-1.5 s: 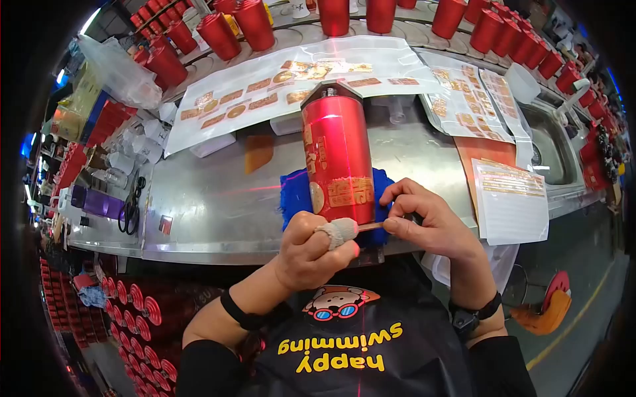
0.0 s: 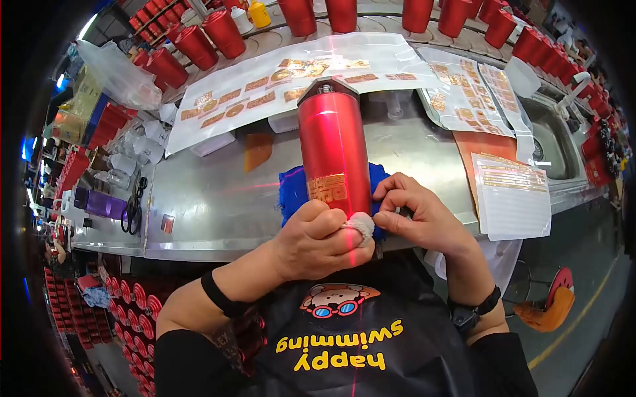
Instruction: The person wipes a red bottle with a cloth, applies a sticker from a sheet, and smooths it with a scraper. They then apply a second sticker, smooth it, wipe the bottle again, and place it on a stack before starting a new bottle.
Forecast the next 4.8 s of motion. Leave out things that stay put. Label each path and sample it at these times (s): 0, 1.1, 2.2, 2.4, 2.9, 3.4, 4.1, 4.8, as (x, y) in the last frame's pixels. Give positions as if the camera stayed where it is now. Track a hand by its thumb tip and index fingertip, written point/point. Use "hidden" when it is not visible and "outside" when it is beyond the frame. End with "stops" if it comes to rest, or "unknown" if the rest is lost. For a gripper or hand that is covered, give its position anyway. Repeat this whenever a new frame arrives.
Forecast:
left hand: (353, 245)/(365, 250) (352, 245)/(363, 248) (337, 227)/(313, 190) (332, 227)/(304, 190) (338, 218)/(307, 173) (345, 224)/(341, 193) (337, 231)/(332, 191) (334, 227)/(320, 179)
right hand: (378, 223)/(383, 220) (376, 225)/(381, 219) (373, 226)/(380, 221) (374, 225)/(379, 220) (399, 221)/(387, 202) (389, 220)/(375, 202) (389, 226)/(369, 213) (360, 234)/(366, 228)

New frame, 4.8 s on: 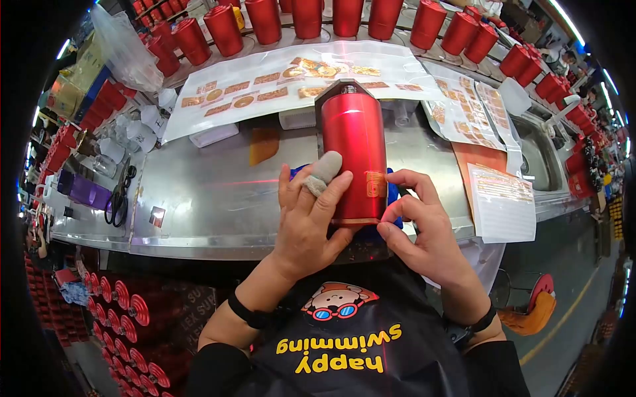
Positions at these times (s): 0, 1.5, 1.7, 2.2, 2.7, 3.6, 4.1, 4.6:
left hand: (352, 224)/(349, 174) (368, 221)/(337, 160) stops
right hand: (382, 231)/(389, 224) (413, 227)/(404, 204) stops

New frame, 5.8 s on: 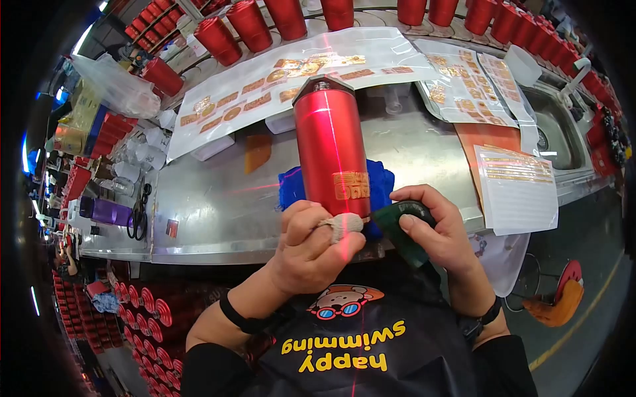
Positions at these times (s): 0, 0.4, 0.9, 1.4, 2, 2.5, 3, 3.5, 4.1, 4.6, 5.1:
dark green scraper: (401, 227) (400, 218) (353, 234) (354, 236) (360, 236) (363, 235) (388, 163) (378, 175) (386, 183) (387, 184) (358, 188)
thin gold strip sticker: (366, 219) (349, 223) (340, 224) (335, 224) (336, 226) (339, 225) (341, 225) (341, 225) hidden hidden (336, 227)
left hand: (344, 243)/(358, 239) (319, 242)/(326, 236) (336, 227)/(330, 182) (342, 222)/(311, 176) (345, 219)/(306, 164) (350, 223)/(307, 164) (353, 224)/(305, 165) (351, 225)/(302, 166) (371, 232)/(375, 183) (365, 231)/(375, 192) (328, 223)/(294, 174)
right hand: (403, 220)/(393, 198) (397, 227)/(396, 204) (370, 240)/(364, 238) (375, 242)/(363, 240) (381, 244)/(365, 237) (384, 246)/(371, 236) (376, 154)/(383, 147) (373, 158)/(378, 155) (383, 164)/(383, 166) (382, 167)/(383, 168) (352, 197)/(348, 172)

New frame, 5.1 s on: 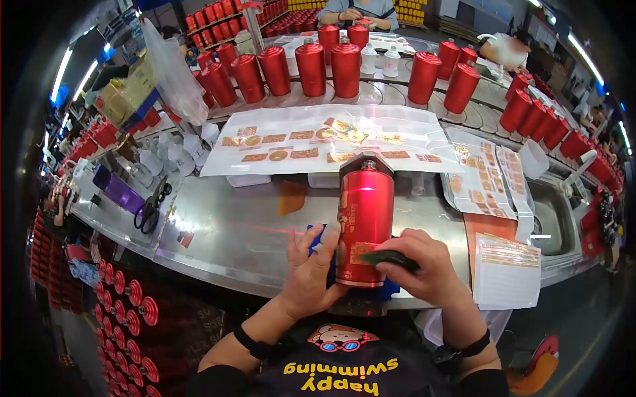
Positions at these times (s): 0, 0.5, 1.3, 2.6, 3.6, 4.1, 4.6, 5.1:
dark green scraper: (390, 259) (404, 196) (373, 280) (393, 283) (417, 258) (385, 283) (365, 276) (369, 293)
left hand: (351, 279)/(338, 235) (356, 286)/(337, 233) (360, 284)/(333, 221) (359, 286)/(341, 223) (378, 301)/(390, 277) (355, 280)/(334, 228) (359, 284)/(334, 224) (364, 281)/(332, 221)
right hand: (383, 265)/(385, 245) (391, 203)/(396, 188) (376, 289)/(372, 271) (386, 294)/(388, 275) (417, 248)/(417, 247) (379, 294)/(377, 277) (373, 288)/(368, 273) (368, 302)/(362, 286)

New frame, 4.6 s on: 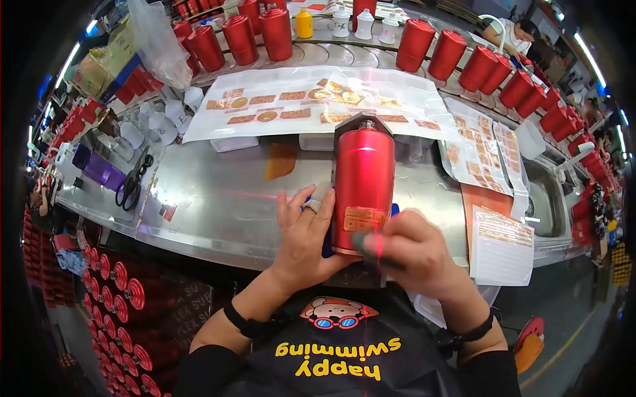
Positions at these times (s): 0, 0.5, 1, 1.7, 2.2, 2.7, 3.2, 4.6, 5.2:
red bottle with gold lettering: (364, 189) (362, 188) (362, 190) (381, 195) (359, 191) (348, 194) (353, 194) (382, 198) (376, 183)
dark green scraper: (368, 246) (374, 265) (384, 269) hidden hidden hidden hidden (448, 214) (461, 183)
thin gold strip sticker: (346, 252) (348, 252) (355, 253) (379, 256) (355, 257) (347, 266) (354, 263) (380, 250) (375, 247)
gold text sticker: hidden hidden hidden hidden (524, 182) (515, 172) (496, 153) (420, 179) (468, 138)
left hand: (357, 254)/(331, 188) (363, 252)/(329, 185) (367, 253)/(335, 184) (354, 273)/(360, 237) (330, 248)/(316, 204) (326, 254)/(306, 208) (329, 256)/(313, 209) (403, 185)/(407, 156) (375, 197)/(366, 144)
right hand: (376, 259)/(373, 243) (371, 275)/(366, 257) (385, 269)/(383, 248) (500, 243)/(494, 230) (528, 182)/(521, 171) (520, 173)/(525, 177) (495, 150)/(491, 145) (442, 182)/(414, 176) (475, 135)/(476, 138)

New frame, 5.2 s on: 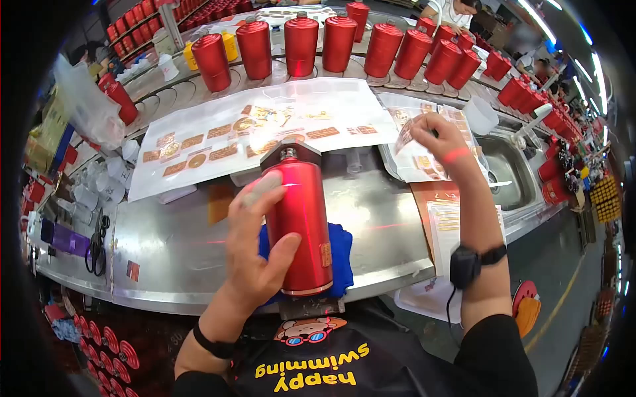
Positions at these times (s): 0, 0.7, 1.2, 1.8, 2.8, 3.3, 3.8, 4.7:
dark green scraper: (391, 205) (401, 166) hidden hidden hidden (333, 184) (334, 192) (338, 260)
gold text sticker: (404, 137) (365, 171) (299, 213) (335, 145) (300, 210) stops
left hand: (300, 239)/(279, 186) (319, 288)/(261, 224) (292, 227)/(253, 176) (286, 213)/(260, 177) (263, 194)/(254, 166) (285, 191)/(266, 164) (292, 206)/(262, 169) (288, 199)/(263, 167)
right hand: (411, 133)/(414, 134) (376, 176)/(384, 170) (307, 200)/(314, 191) (345, 131)/(356, 127) (301, 192)/(308, 180) (307, 185)/(317, 183) (304, 201)/(320, 184) (339, 244)/(330, 219)

